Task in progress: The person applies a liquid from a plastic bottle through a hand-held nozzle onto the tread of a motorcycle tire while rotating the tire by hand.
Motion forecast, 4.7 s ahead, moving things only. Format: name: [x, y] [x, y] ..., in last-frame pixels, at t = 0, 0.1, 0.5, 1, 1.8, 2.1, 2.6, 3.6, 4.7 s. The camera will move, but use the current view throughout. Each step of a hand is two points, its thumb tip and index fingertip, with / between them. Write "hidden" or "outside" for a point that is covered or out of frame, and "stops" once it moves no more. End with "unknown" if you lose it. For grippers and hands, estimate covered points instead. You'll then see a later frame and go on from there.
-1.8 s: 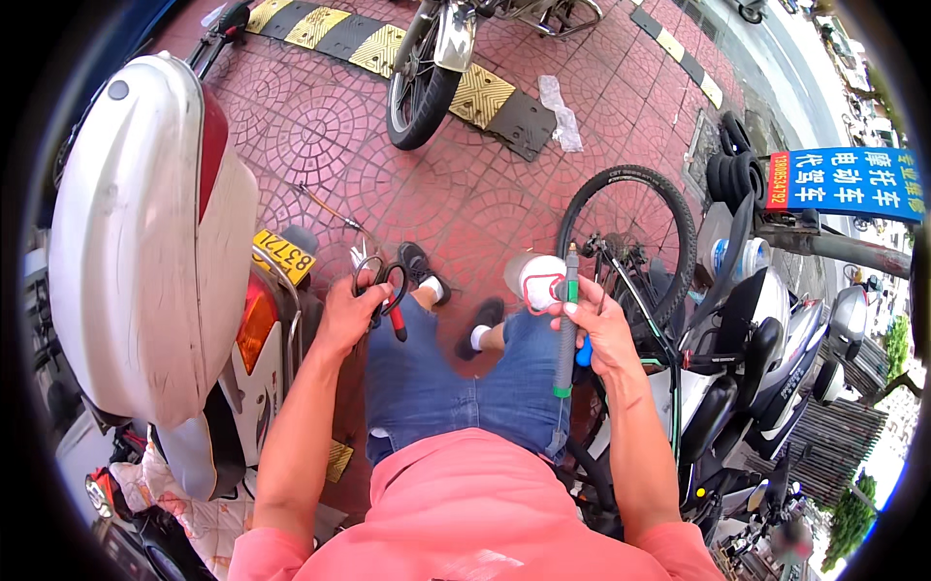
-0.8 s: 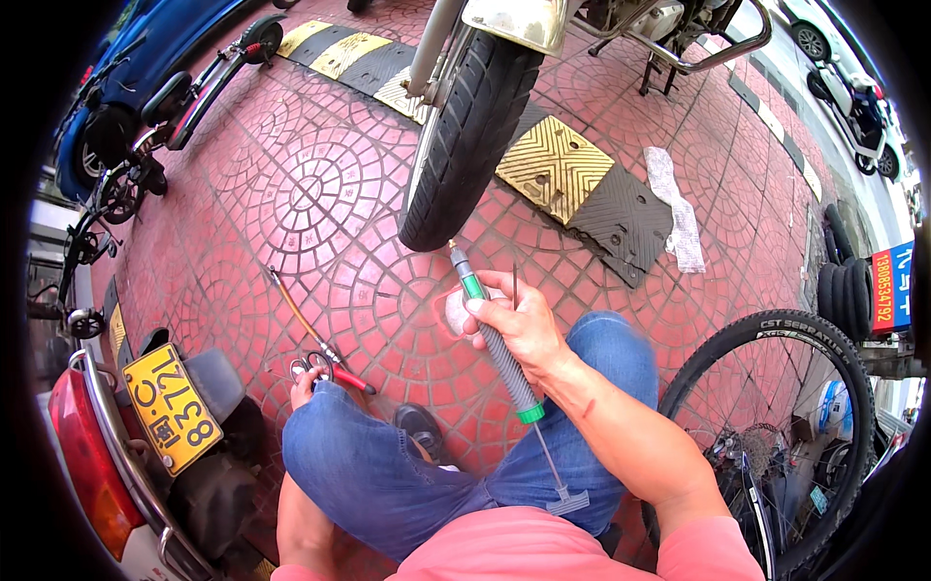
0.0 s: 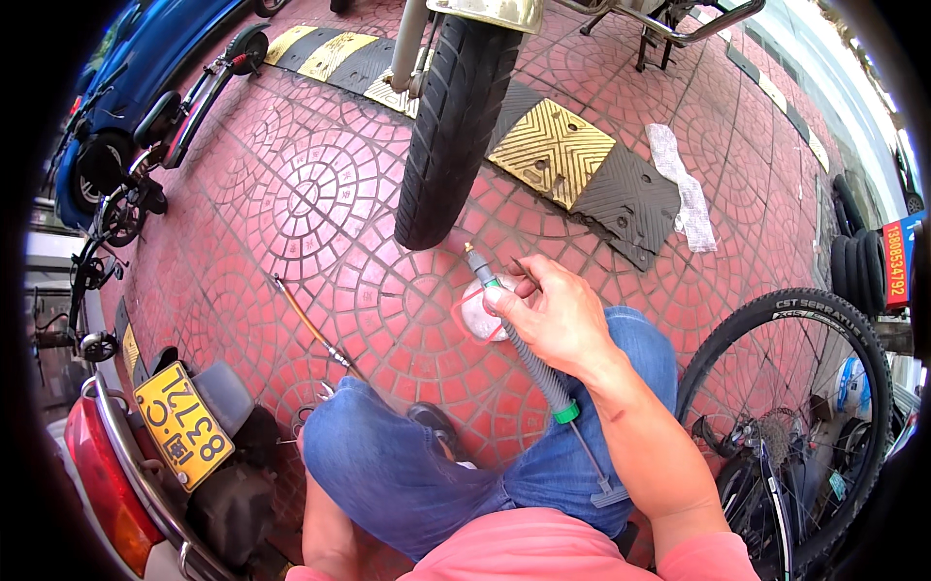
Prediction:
blue-handled screwdriver: [543, 255] [546, 251] [556, 240] [573, 318] [627, 170] [596, 171] [623, 183] [558, 147] [538, 144]
motorcycle front wheel with black tire: [449, 138] [449, 138] [449, 138] [449, 138] [449, 138] [449, 138] [449, 138] [453, 121] [449, 118]
left hand: [335, 410]/[340, 407] [335, 411]/[340, 407] [336, 414]/[340, 409] [335, 421]/[337, 416] [529, 580]/outside outside [546, 353]/[560, 332] [451, 201]/[401, 165] [449, 202]/[404, 163]
right hand: [502, 291]/[519, 274] [528, 266]/[525, 261] [545, 240]/[537, 225] [577, 250]/[558, 221] [594, 119]/[537, 136] [548, 134]/[513, 135] [571, 126]/[536, 126] [501, 103]/[498, 76] [490, 92]/[493, 73]

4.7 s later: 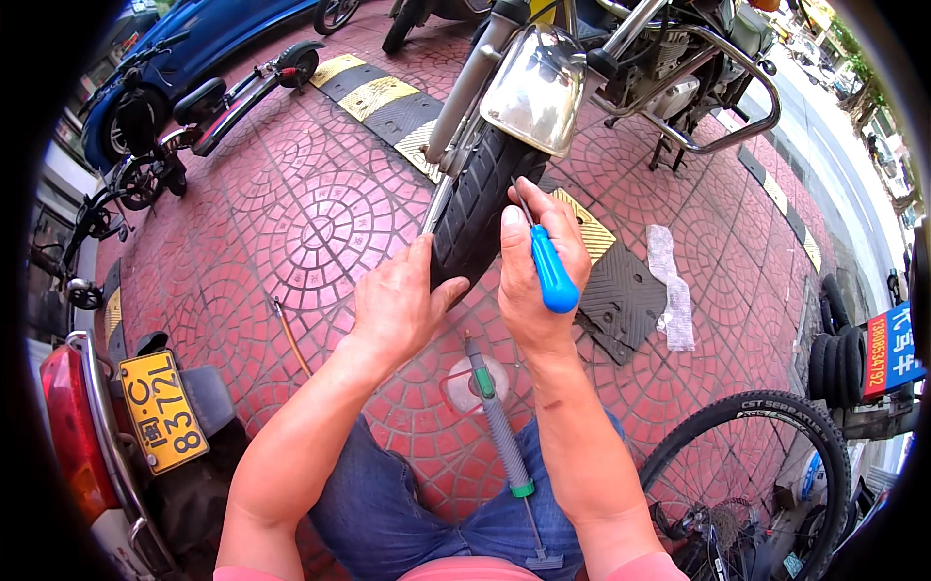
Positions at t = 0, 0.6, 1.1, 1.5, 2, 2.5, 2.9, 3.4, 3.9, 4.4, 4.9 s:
plastic bottle with grey and green pump sprayer: [486, 389] [486, 389] [486, 389] [486, 389] [486, 389] [486, 389] [486, 389] [486, 389] [486, 389] [486, 388] [453, 406]
blue-handled screwdriver: [545, 259] [591, 263] [565, 263] [580, 261] [575, 263] [582, 259] [578, 264] [581, 270] [428, 359] [365, 373] [383, 383]
left hand: [458, 284]/[426, 240] [445, 285]/[424, 247] [441, 287]/[419, 248] [444, 287]/[424, 244] [443, 286]/[420, 244] [443, 287]/[422, 243] [444, 287]/[422, 245] [441, 286]/[420, 248] [422, 256]/[448, 289] [440, 300]/[433, 330] [457, 331]/[442, 352]
right hand: [516, 208]/[521, 186] [560, 224]/[552, 197] [534, 229]/[530, 200] [551, 220]/[542, 194] [541, 227]/[539, 194] [548, 221]/[542, 191] [544, 227]/[537, 197] [532, 242]/[525, 213] [440, 383]/[422, 296] [488, 399]/[511, 362] [442, 405]/[447, 385]

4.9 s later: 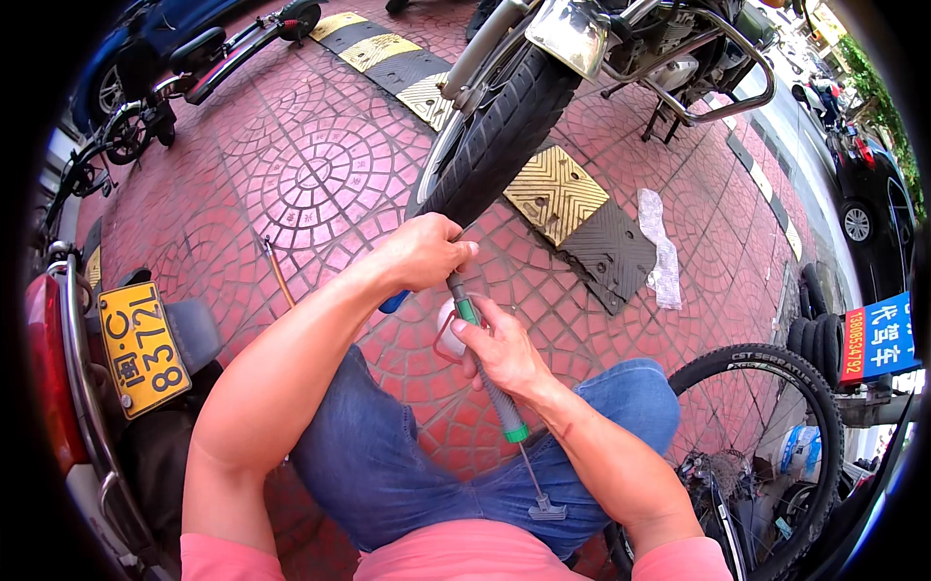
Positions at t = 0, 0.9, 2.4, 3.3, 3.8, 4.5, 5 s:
plastic bottle with grey and green pump sprayer: [468, 324] [494, 344] [484, 339] stops
motorcycle front wheel with black tire: [492, 138] [492, 138] [475, 140] [469, 144] [482, 148] [471, 145] [490, 151]
left hand: [475, 246]/[457, 269] [356, 368]/[343, 377] [408, 197]/[446, 212] [411, 207]/[428, 207] [409, 205]/[448, 223] [412, 208]/[428, 209] [420, 201]/[458, 221]
right hand: [457, 322]/[458, 307] [495, 344]/[504, 327] [479, 339]/[499, 338] stops

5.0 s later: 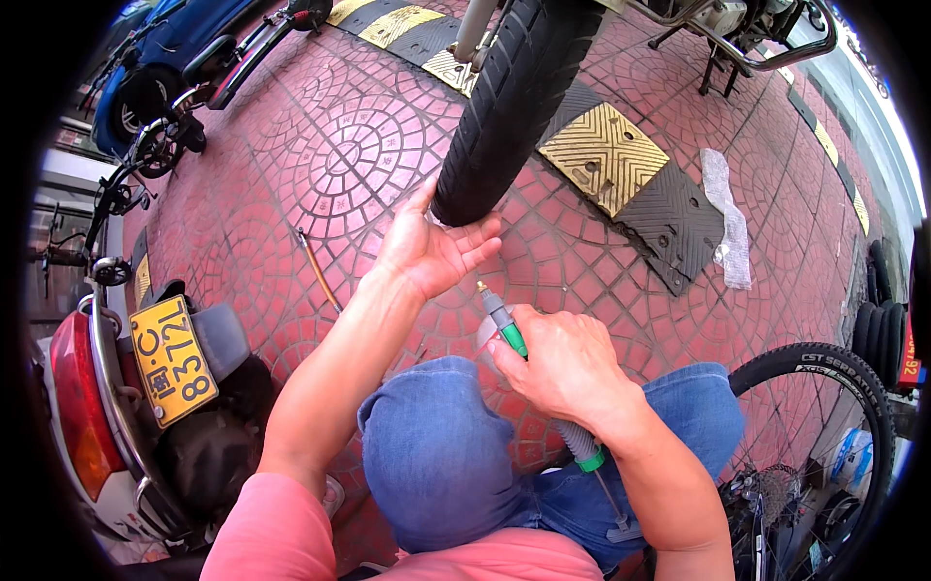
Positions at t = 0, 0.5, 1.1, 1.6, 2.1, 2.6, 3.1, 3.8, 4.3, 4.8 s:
plastic bottle with grey and green pump sprayer: [511, 341] [515, 344] [522, 345] [527, 339] [515, 345] [521, 344] [513, 338] [465, 331] [462, 335] [481, 338]
left hand: [434, 181]/[482, 198] [442, 186]/[471, 195] [440, 187]/[465, 191] [443, 186]/[463, 192] [429, 186]/[480, 198] [444, 189]/[472, 194] [430, 196]/[470, 225] [438, 183]/[446, 138] [498, 156]/[488, 132] [499, 14]/[526, 51]
right hand: [503, 345]/[532, 338] [507, 350]/[533, 342] [507, 348]/[536, 339] [515, 342]/[545, 337] [497, 348]/[530, 340] [508, 348]/[537, 339] [500, 343]/[530, 334] [459, 340]/[488, 331] [457, 346]/[485, 333] [480, 348]/[507, 334]

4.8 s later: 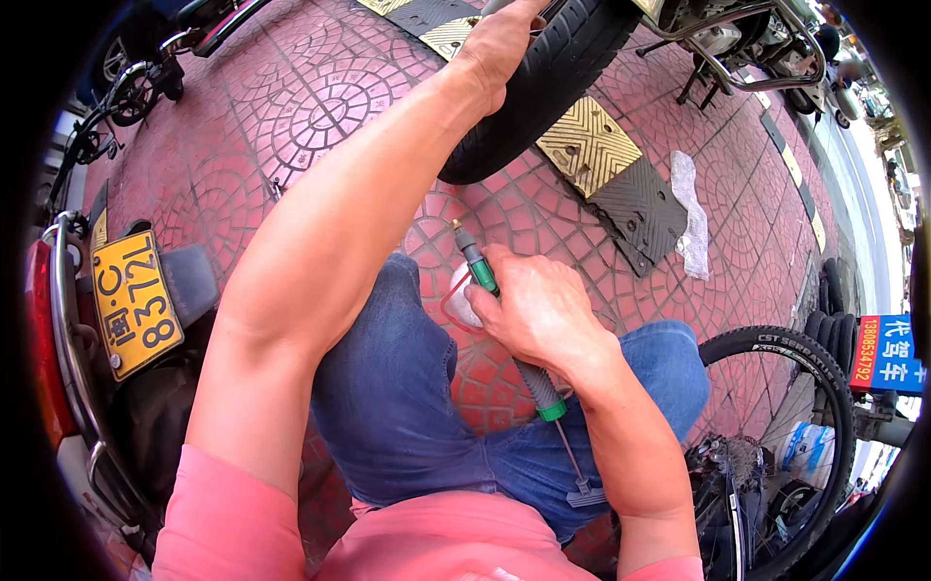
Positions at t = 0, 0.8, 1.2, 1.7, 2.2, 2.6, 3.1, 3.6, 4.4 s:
plastic bottle with grey and green pump sprayer: [482, 282] [421, 233] [383, 188] [357, 187] [343, 142] [376, 131] [463, 125] [510, 153] [530, 165]
motorcycle front wheel with black tire: [541, 84] [567, 44] stops
left hand: outside/[550, 34] [420, 133]/[398, 157] [392, 121]/[395, 153] [330, 117]/[335, 127] [290, 108]/[303, 114] [328, 65]/[366, 79] [423, 45]/[453, 77] [506, 77]/[516, 116] [544, 121]/[534, 137]
right hand: [482, 290]/[506, 280] [414, 239]/[431, 231] [375, 196]/[391, 164] [384, 264]/[402, 209] [589, 197]/[583, 192] [588, 107]/[567, 120] [768, 140]/[738, 140] [743, 131]/[718, 141] [760, 146]/[740, 154]

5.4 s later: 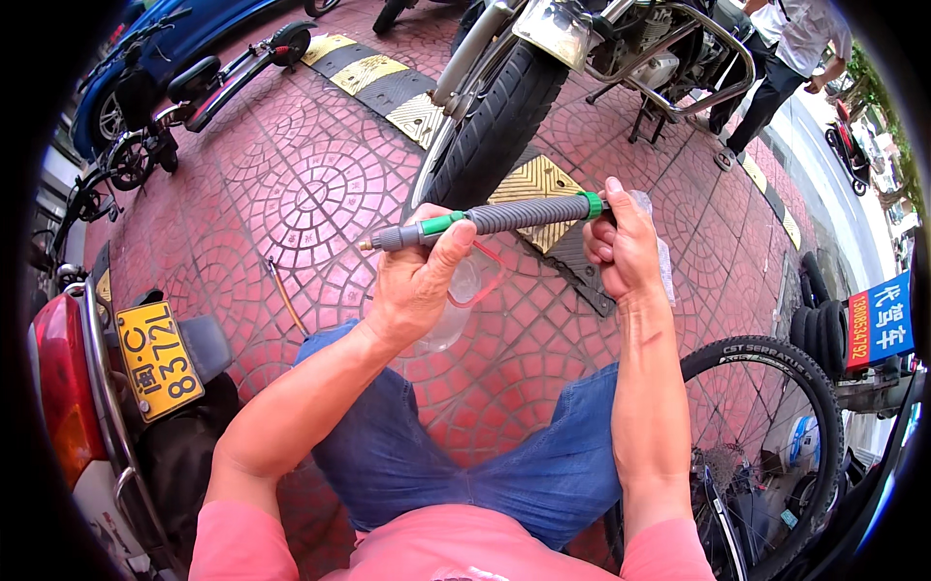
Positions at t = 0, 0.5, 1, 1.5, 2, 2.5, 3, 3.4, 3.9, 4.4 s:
plastic bottle with grey and green pump sprayer: [465, 247] [473, 251] [480, 252] [499, 251] [514, 245] [495, 243] [519, 253] [525, 244] [580, 210] [573, 199]
left hand: [469, 231]/[468, 237] [476, 228]/[481, 238] [466, 221]/[471, 236] [505, 237]/[495, 240] [511, 230]/[504, 239] [493, 233]/[486, 243] [520, 237]/[509, 247] [527, 223]/[520, 235] [549, 222]/[517, 235] [545, 220]/[520, 229]
right hand: [627, 179]/[614, 202] [667, 191]/[658, 210] [628, 181]/[621, 204] [642, 188]/[630, 207] [667, 193]/[657, 213] [619, 192]/[609, 212] [660, 200]/[644, 214] [654, 192]/[640, 206] [673, 204]/[672, 187] [679, 191]/[666, 192]

